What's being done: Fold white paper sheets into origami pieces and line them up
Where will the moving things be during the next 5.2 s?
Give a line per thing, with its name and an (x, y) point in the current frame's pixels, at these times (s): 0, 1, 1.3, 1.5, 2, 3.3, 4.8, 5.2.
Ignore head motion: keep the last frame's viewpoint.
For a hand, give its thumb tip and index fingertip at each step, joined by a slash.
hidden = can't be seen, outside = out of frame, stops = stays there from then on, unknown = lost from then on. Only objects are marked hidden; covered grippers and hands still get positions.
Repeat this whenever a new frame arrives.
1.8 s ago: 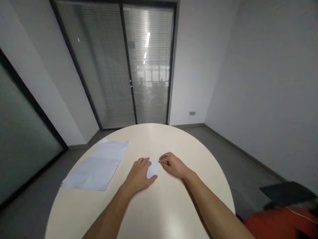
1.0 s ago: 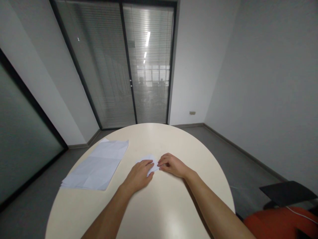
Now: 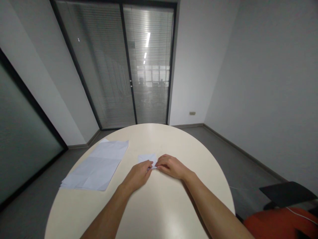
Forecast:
folded white origami paper boat: (149, 162) (155, 159) (155, 154) (156, 157) (156, 168) (154, 170) (152, 167) (151, 167)
left hand: (151, 169)/(154, 165) (147, 161)/(149, 161) (145, 157)/(147, 155) (145, 157)/(145, 152) (144, 162)/(146, 160) (151, 170)/(155, 163) (152, 180)/(152, 169) (152, 178)/(152, 168)
right hand: (158, 167)/(155, 168) (162, 158)/(161, 159) (163, 155)/(161, 154) (165, 153)/(162, 151) (162, 159)/(159, 158) (156, 164)/(151, 163) (158, 171)/(151, 167) (157, 173)/(152, 170)

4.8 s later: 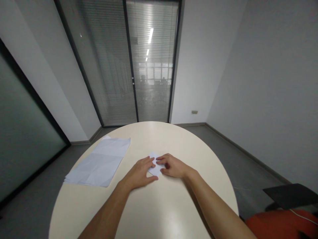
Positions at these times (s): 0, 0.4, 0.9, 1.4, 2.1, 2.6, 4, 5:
folded white origami paper boat: (156, 166) (155, 166) (154, 162) (154, 159) (154, 160) (154, 160) (155, 161) (153, 163)
left hand: (156, 179)/(155, 168) (156, 178)/(156, 168) (150, 168)/(153, 166) (149, 162)/(150, 164) (148, 163)/(151, 153) (147, 163)/(152, 156) (151, 164)/(156, 160) (154, 169)/(154, 160)
right hand: (162, 171)/(155, 166) (160, 172)/(156, 169) (159, 164)/(157, 168) (161, 159)/(159, 159) (161, 158)/(158, 157) (162, 160)/(158, 154) (159, 163)/(157, 160) (159, 164)/(154, 164)

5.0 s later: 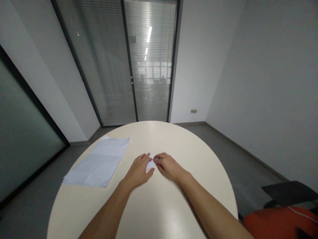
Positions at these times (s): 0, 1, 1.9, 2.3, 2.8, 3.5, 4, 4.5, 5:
left hand: (152, 168)/(153, 159) (151, 167)/(152, 159) (151, 167)/(152, 158) (151, 167)/(152, 159) (151, 167)/(152, 159) (151, 165)/(153, 159) (149, 162)/(151, 157) (146, 158)/(147, 153) (146, 156)/(146, 153)
right hand: (157, 164)/(152, 163) (162, 162)/(158, 163) (160, 162)/(160, 161) (160, 162)/(159, 160) (159, 163)/(158, 160) (159, 162)/(158, 160) (159, 160)/(158, 160) (160, 157)/(158, 159) (161, 156)/(158, 155)

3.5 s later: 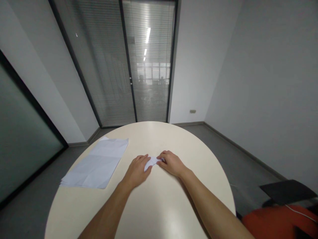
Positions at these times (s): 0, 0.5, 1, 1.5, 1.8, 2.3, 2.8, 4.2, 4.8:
left hand: (150, 165)/(152, 159) (149, 162)/(151, 157) (145, 158)/(146, 153) (145, 156)/(145, 153) (145, 156)/(146, 153) (148, 159)/(152, 157) (151, 166)/(155, 165) (154, 169)/(157, 171) (152, 166)/(155, 167)
right hand: (158, 162)/(157, 160) (158, 160)/(157, 160) (159, 157)/(157, 158) (160, 156)/(157, 155) (159, 157)/(156, 153) (159, 156)/(156, 154) (159, 157)/(156, 158) (158, 163)/(156, 163) (157, 169)/(157, 164)

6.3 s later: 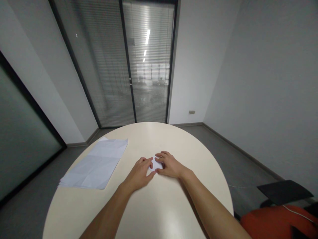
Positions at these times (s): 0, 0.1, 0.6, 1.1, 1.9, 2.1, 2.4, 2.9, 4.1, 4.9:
left hand: (154, 171)/(156, 163) (154, 171)/(155, 166) (153, 170)/(156, 166) (153, 171)/(157, 165) (155, 172)/(157, 165) (154, 172)/(156, 164) (153, 172)/(156, 164) (155, 171)/(156, 164) (155, 169)/(157, 171) (152, 168)/(153, 159)
right hand: (157, 171)/(154, 163) (157, 171)/(154, 163) (159, 161)/(157, 161) (157, 168)/(157, 167) (158, 170)/(157, 168) (159, 168)/(158, 169) (160, 164)/(160, 165) (158, 163)/(154, 160) (157, 164)/(151, 158) (157, 166)/(154, 158)

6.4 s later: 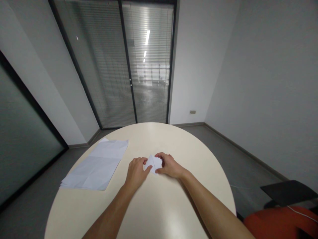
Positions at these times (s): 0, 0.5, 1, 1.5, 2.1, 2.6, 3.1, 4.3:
left hand: (149, 166)/(148, 161) (147, 158)/(147, 159) (149, 159)/(150, 159) (148, 158)/(149, 158) (146, 156)/(147, 156) (142, 154)/(142, 153) (140, 153)/(141, 153) (141, 156)/(139, 149)
right hand: (156, 172)/(155, 158) (156, 160)/(157, 158) (155, 156)/(153, 156) (156, 154)/(155, 156) (161, 152)/(158, 149) (164, 155)/(162, 152) (154, 170)/(157, 148) (157, 160)/(157, 153)

